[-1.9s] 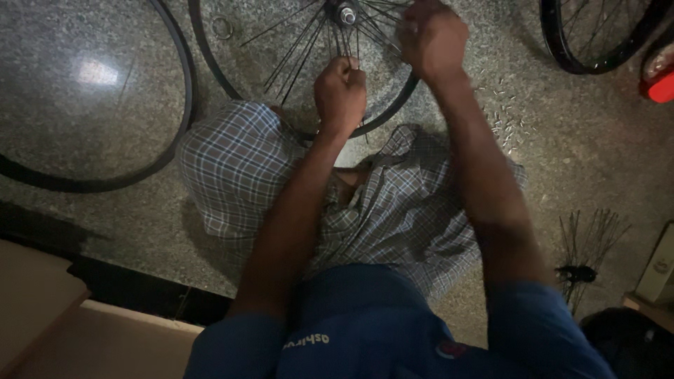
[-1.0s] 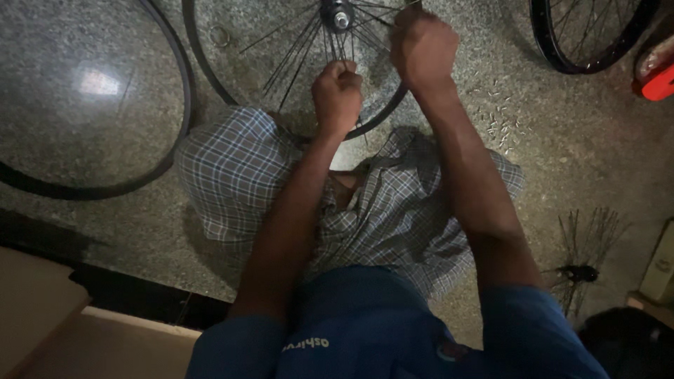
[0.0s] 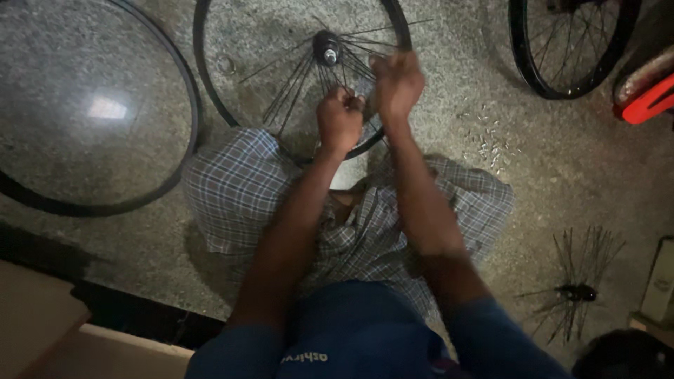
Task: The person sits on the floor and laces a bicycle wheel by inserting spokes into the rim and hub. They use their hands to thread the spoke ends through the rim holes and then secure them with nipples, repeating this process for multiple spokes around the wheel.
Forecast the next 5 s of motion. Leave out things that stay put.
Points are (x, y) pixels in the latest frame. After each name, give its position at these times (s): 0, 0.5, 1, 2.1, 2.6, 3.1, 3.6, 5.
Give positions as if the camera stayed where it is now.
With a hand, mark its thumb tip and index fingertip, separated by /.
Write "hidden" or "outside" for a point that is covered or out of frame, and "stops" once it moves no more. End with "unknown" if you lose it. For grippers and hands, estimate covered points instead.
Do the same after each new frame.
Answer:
partly laced black bicycle wheel: (318, 48) (315, 49) (312, 48) (310, 48) (309, 48) (309, 53) (312, 69) (326, 76)
left hand: (360, 98)/(353, 98) (359, 95)/(351, 94) (356, 93)/(349, 92) (357, 88)/(354, 88) (360, 97)/(352, 82) (368, 123)/(363, 115) (368, 126)/(364, 124) (374, 147)/(372, 146)
right hand: (373, 60)/(388, 60) (353, 96)/(345, 89) (364, 73)/(363, 72) (366, 99)/(364, 104) (376, 91)/(371, 80) (398, 97)/(395, 88) (412, 136)/(407, 135) (394, 151)/(392, 146)

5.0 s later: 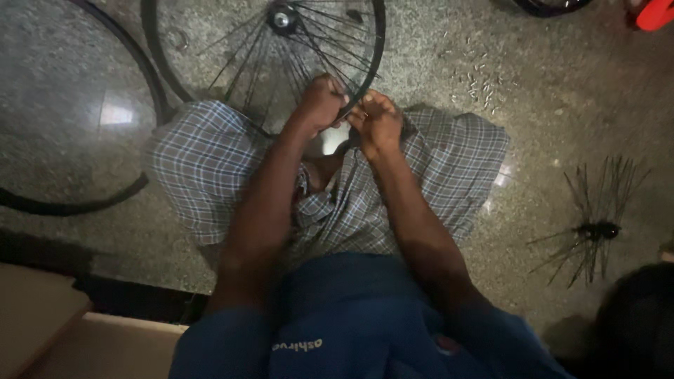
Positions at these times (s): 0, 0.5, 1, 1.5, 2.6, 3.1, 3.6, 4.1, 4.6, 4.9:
partly laced black bicycle wheel: (275, 21) (271, 13) (269, 13) (268, 15) (270, 13) (268, 8) (263, 10) (268, 9) (264, 14) (268, 15)
left hand: (344, 96)/(342, 95) (341, 80)/(332, 75) (341, 78)/(334, 75) (340, 75)/(332, 73) (341, 77)/(332, 75) (346, 112)/(338, 88) (313, 128)/(310, 114) (330, 89)/(324, 73) (314, 61)/(325, 63) (324, 60)/(329, 64)
right hand: (367, 96)/(365, 92) (350, 112)/(351, 105) (353, 100)/(352, 101) (353, 102)/(352, 97) (354, 95)/(349, 97) (378, 93)/(377, 92) (392, 78)/(387, 78) (372, 81)/(368, 77) stops

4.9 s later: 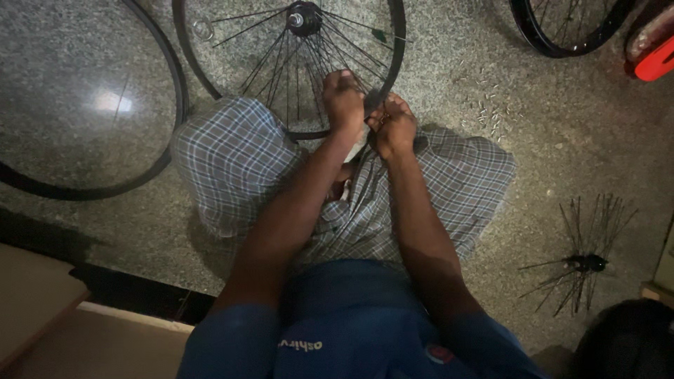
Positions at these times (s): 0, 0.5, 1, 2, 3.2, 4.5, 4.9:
partly laced black bicycle wheel: (298, 23) (303, 25) (305, 27) (299, 21) (298, 23) (290, 42) (295, 27)
left hand: (347, 72)/(351, 77) (363, 99)/(357, 89) (359, 103)/(354, 98) (353, 89)/(348, 86) (352, 93)/(347, 90) (342, 76)/(336, 78) (332, 87)/(321, 81)
right hand: (391, 99)/(387, 96) (398, 99)/(396, 98) (391, 101)/(389, 102) (370, 115)/(371, 110) (370, 111)/(367, 110) (339, 155)/(339, 147) (326, 162)/(339, 153)

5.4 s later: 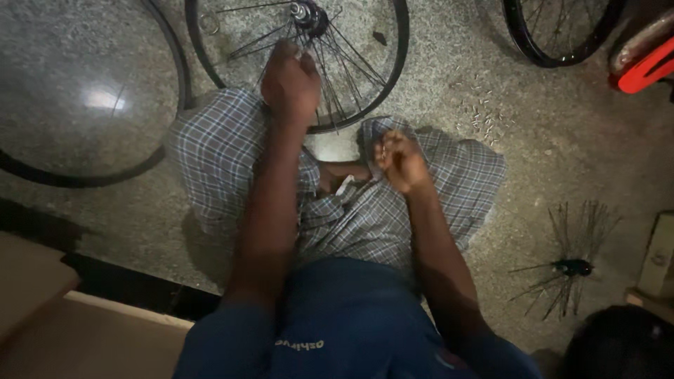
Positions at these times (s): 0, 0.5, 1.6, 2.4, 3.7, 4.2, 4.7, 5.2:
partly laced black bicycle wheel: (304, 21) (305, 20) (297, 24) (294, 23) (294, 13) (296, 14) (291, 12) (292, 27)
left hand: (305, 54)/(297, 50) (303, 46)/(301, 37) (325, 99)/(320, 88) (341, 83)/(338, 75) (326, 77)/(324, 79) (346, 75)/(340, 77) (342, 68)/(347, 71) (349, 82)/(346, 82)
right hand: (383, 145)/(381, 142) (379, 100)/(376, 116) (430, 100)/(429, 101) (358, 66)/(365, 50) (333, 46)/(344, 22) (341, 9)/(345, 14) (354, 65)/(361, 62) (407, 113)/(405, 108)

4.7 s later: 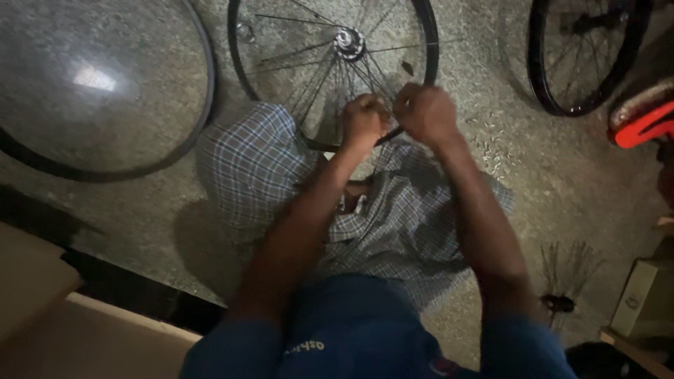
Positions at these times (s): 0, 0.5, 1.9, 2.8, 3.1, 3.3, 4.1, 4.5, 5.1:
partly laced black bicycle wheel: (342, 43) (336, 55) (352, 71) (348, 70) (350, 71) (348, 73) stops
left hand: (381, 99)/(385, 102) (382, 112)/(379, 111) (396, 138)/(389, 141) (386, 135)/(379, 135) stops
right hand: (396, 99)/(402, 97) (434, 147)/(433, 142) (424, 147)/(421, 143) (391, 163)/(394, 158) (391, 161)/(395, 159) (393, 157)/(392, 160) (395, 158)/(393, 156) (393, 159)/(392, 158) (390, 160)/(395, 152)

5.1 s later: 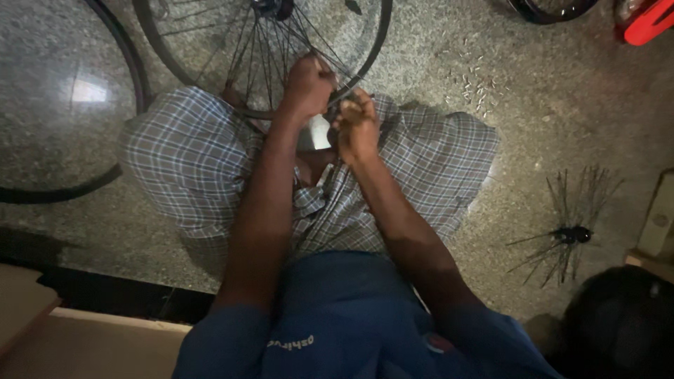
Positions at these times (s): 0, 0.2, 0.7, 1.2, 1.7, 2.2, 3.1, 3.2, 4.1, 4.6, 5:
partly laced black bicycle wheel: (270, 8) (270, 8) (268, 8) (269, 2) outside (282, 1) outside stops
left hand: (335, 76)/(329, 75) (335, 78)/(329, 76) (325, 70)/(320, 61) (319, 91)/(309, 77) (337, 74)/(329, 71) (323, 101)/(323, 100) (348, 84)/(340, 73) (348, 86)/(340, 73) (343, 84)/(339, 77) stops
right hand: (348, 103)/(353, 93) (352, 98)/(349, 97) (361, 95)/(361, 99) (394, 88)/(392, 84) (370, 81)/(367, 80) (373, 99)/(372, 93) (360, 105)/(366, 103) (359, 107)/(364, 105) (361, 107)/(359, 105) (354, 108)/(359, 109) (355, 108)/(360, 107)

